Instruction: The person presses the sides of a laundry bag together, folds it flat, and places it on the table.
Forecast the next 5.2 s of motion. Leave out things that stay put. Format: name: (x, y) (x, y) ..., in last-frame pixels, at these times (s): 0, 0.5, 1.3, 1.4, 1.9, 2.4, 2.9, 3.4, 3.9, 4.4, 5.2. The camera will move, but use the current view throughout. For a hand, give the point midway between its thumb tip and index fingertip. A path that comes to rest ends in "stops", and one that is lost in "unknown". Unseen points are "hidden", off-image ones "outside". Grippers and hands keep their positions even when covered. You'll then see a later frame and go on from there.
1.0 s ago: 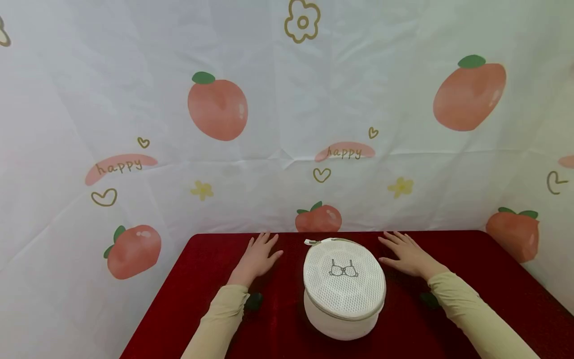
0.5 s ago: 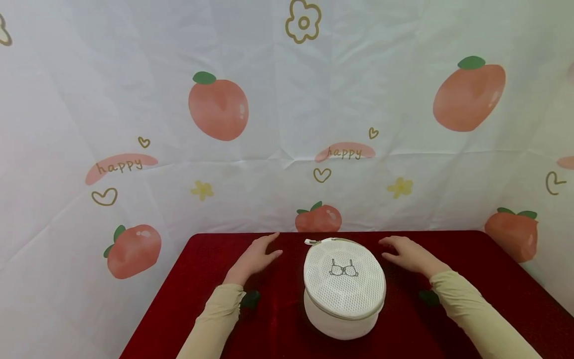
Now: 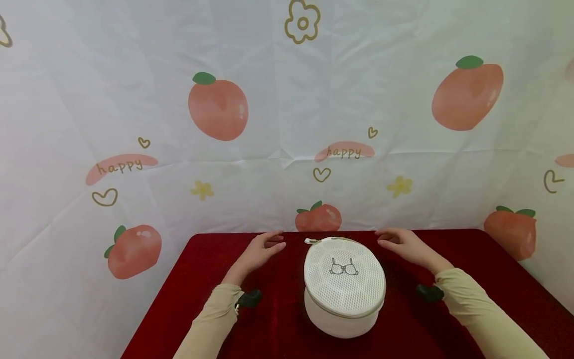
round white mesh laundry bag: (344, 284) (344, 284) (344, 284) (344, 284) (344, 284) (345, 285) (345, 286) (344, 286) (341, 290) (341, 295) (342, 298)
left hand: (282, 240) (290, 239) (299, 247) (300, 248) (306, 257) (310, 263) (311, 265) (311, 266) (310, 271) (311, 281) (310, 289)
right hand: (376, 240) (376, 232) (378, 241) (378, 241) (375, 249) (370, 257) (369, 259) (367, 261) (366, 267) (366, 276) (364, 282)

